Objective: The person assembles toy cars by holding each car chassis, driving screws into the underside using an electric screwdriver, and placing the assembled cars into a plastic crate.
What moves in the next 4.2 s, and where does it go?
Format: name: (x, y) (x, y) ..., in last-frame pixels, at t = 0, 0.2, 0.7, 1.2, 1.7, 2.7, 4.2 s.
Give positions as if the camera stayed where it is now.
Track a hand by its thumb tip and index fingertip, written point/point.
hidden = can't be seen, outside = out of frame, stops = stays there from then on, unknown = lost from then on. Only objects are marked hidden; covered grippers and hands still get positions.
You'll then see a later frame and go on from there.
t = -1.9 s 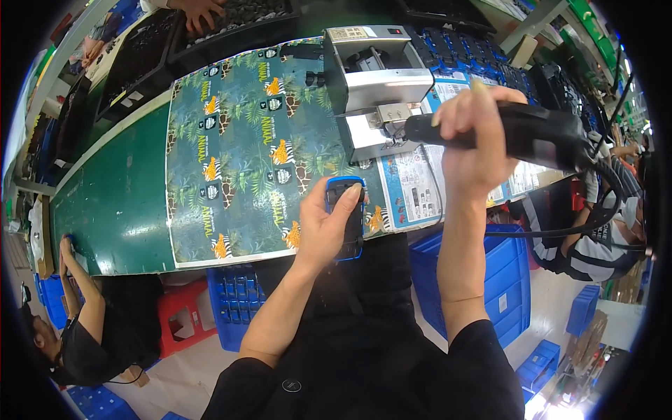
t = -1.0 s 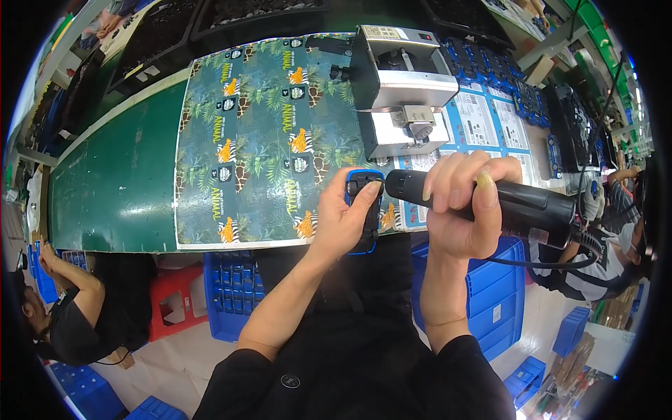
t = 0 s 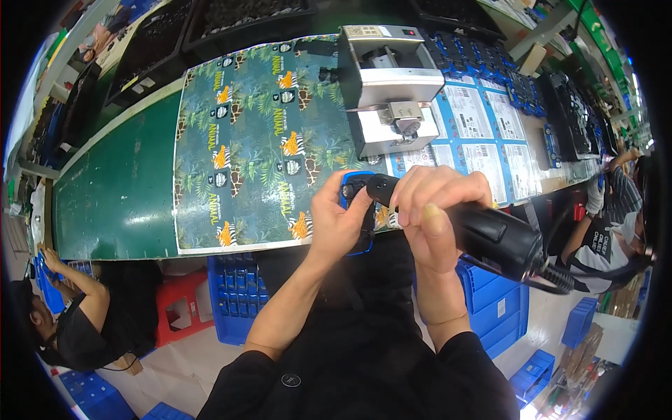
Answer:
black electric screwdriver: (460, 223) (529, 200) (474, 87) (460, 206) (432, 220) (499, 194) (502, 186)
blue toy car: (358, 212) (319, 186) (321, 183) (328, 181) (329, 183) (251, 166) (96, 212)
left hand: (372, 187)/(367, 177) (321, 160)/(322, 150) (329, 177)/(314, 145) (343, 176)/(322, 143) (346, 176)/(329, 148) (279, 195)/(262, 140) (449, 56)/(446, 33)
right hand: (421, 215)/(443, 204) (536, 183)/(541, 176) (411, 72)/(428, 79) (452, 207)/(450, 189) (363, 239)/(398, 219) (498, 179)/(497, 175) (468, 181)/(482, 172)

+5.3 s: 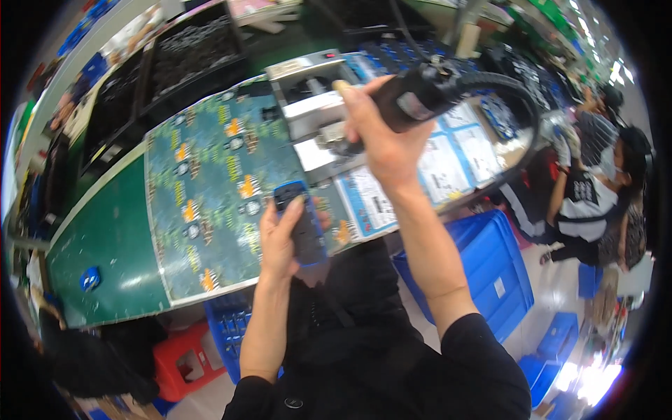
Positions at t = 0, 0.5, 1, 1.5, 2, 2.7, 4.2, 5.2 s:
black electric screwdriver: (404, 103) (443, 145) (393, 176) (371, 191) (386, 194) (382, 206) (395, 148) (392, 137)
blue toy car: (300, 224) (316, 220) (312, 224) (302, 234) (315, 229) (317, 230) (295, 231) (299, 235)
left hand: (297, 202)/(302, 196) (321, 202)/(317, 192) (324, 205)/(316, 192) (271, 199)/(294, 188) (327, 214)/(321, 197) (330, 218)/(322, 198) (300, 217)/(294, 198) (303, 227)/(292, 210)
right hand: (341, 94)/(357, 96) (414, 118)/(412, 120) (358, 159)/(360, 156) (296, 190)/(318, 174) (321, 210)/(348, 190) (340, 230)/(348, 199) (370, 137)/(376, 121) (321, 259)/(323, 232)

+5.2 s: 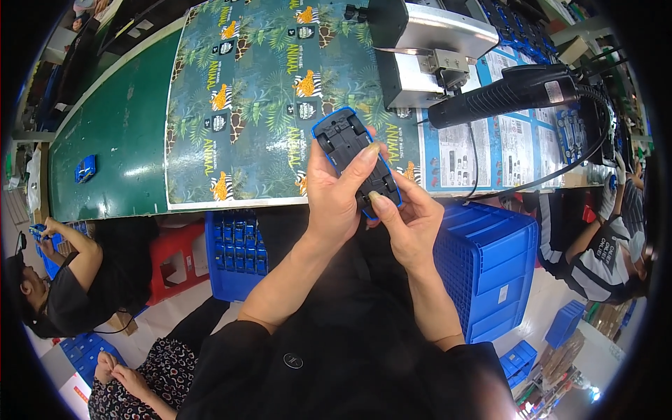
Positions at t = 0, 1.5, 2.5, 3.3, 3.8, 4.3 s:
black electric screwdriver: (504, 98) (504, 98) (554, 98) (573, 113) (511, 139) (465, 122)
blue toy car: (357, 163) (390, 233) (348, 154) (351, 148) (358, 149) (376, 130)
left hand: (369, 155)/(359, 130) (405, 259)/(406, 219) (369, 151)/(359, 122) (374, 145)/(360, 114) (380, 143)/(368, 114) (385, 144)/(372, 109)
right hand: (372, 200)/(383, 169) (403, 233)/(403, 201) (603, 95)/(580, 69) (617, 119)/(588, 74) (590, 202)/(545, 102) (570, 182)/(539, 105)

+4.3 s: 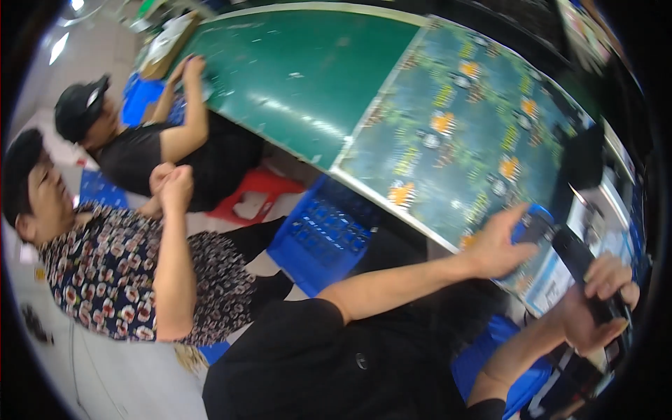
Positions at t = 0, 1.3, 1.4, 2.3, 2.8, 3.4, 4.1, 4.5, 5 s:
black electric screwdriver: (590, 275) (603, 333) (605, 330) (627, 301) (587, 317) (572, 308) (581, 349) (578, 326) (579, 352)
blue toy car: (530, 233) (589, 339) (592, 341) (603, 270) (590, 271) (585, 237) (606, 263) (347, 62) (243, 11)
left hand: (531, 248)/(536, 216) (522, 269)/(536, 223) (518, 273)/(537, 225) (519, 218)/(519, 184) (523, 222)/(523, 187) (526, 221)/(527, 191) (546, 186)/(544, 148) (347, 99)/(341, 51) (507, 258)/(533, 246)
right hand: (611, 335)/(622, 290) (605, 355)/(614, 331) (608, 351)/(616, 329) unknown

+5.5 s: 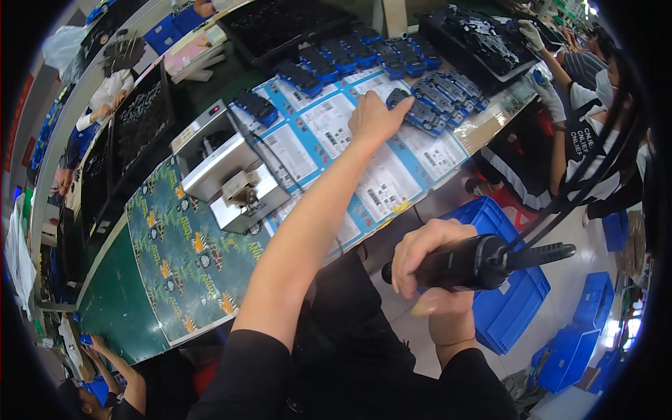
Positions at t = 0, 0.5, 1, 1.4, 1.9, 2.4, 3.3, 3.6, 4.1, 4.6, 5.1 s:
black electric screwdriver: (452, 266) (469, 226) (229, 202) (190, 182) (186, 282) (198, 286) (221, 182) (195, 199) (221, 247) (209, 293) (208, 304)
blue toy car: (416, 111) (336, 160) (202, 293) (181, 302) (166, 310) (171, 308) (180, 283) (180, 281) (176, 284) (172, 287) (166, 288)
left hand: (408, 106)/(376, 102) (341, 152)/(324, 131) (229, 263)/(230, 255) (236, 263)/(235, 252) (240, 262)/(235, 249) (257, 266)/(245, 252) (221, 255)/(212, 239) (231, 257)/(215, 236) (232, 255)/(216, 235) stops
right hand: (412, 312)/(413, 265) (443, 260)/(437, 216) (183, 206)/(195, 182) (163, 195)/(173, 185) (182, 287)/(179, 258) (193, 302)/(193, 274) (190, 166)/(202, 149) (166, 191)/(182, 173) (209, 235)/(214, 222) (206, 307)/(209, 281) (211, 340)/(213, 300)

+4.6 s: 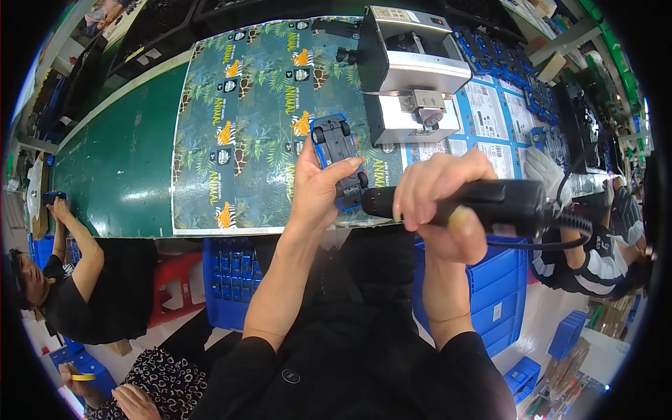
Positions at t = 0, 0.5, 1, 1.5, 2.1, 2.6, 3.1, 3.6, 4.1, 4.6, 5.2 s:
black electric screwdriver: (462, 206) (450, 218) (457, 221) (502, 201) (497, 198) (560, 274) (565, 267) (560, 215) (520, 114) (520, 182) (478, 192)
blue toy car: (339, 163) (333, 159) (337, 167) (278, 136) (79, 165) hidden hidden hidden hidden hidden hidden
blue toy car: hidden hidden hidden hidden hidden (542, 157) (537, 157) (344, 190) (355, 188) (360, 188) (366, 195)
left hand: (357, 161)/(341, 130) (358, 158)/(348, 134) (344, 141)/(348, 133) (325, 158)/(314, 103) (272, 185)/(245, 141) (530, 170)/(517, 141) (537, 158)/(526, 141) (313, 154)/(345, 158) (361, 159)/(366, 158) (370, 158)/(372, 152) (379, 168)/(376, 158)
right hand: (460, 222)/(446, 189) (437, 269)/(436, 215) (447, 266)/(437, 202) (527, 208)/(512, 179) (516, 200)/(500, 174) (555, 298)/(548, 257) (561, 282)/(556, 246) (592, 225)/(580, 196) (483, 76)/(494, 83) (570, 189)/(547, 154) (454, 195)/(455, 163)

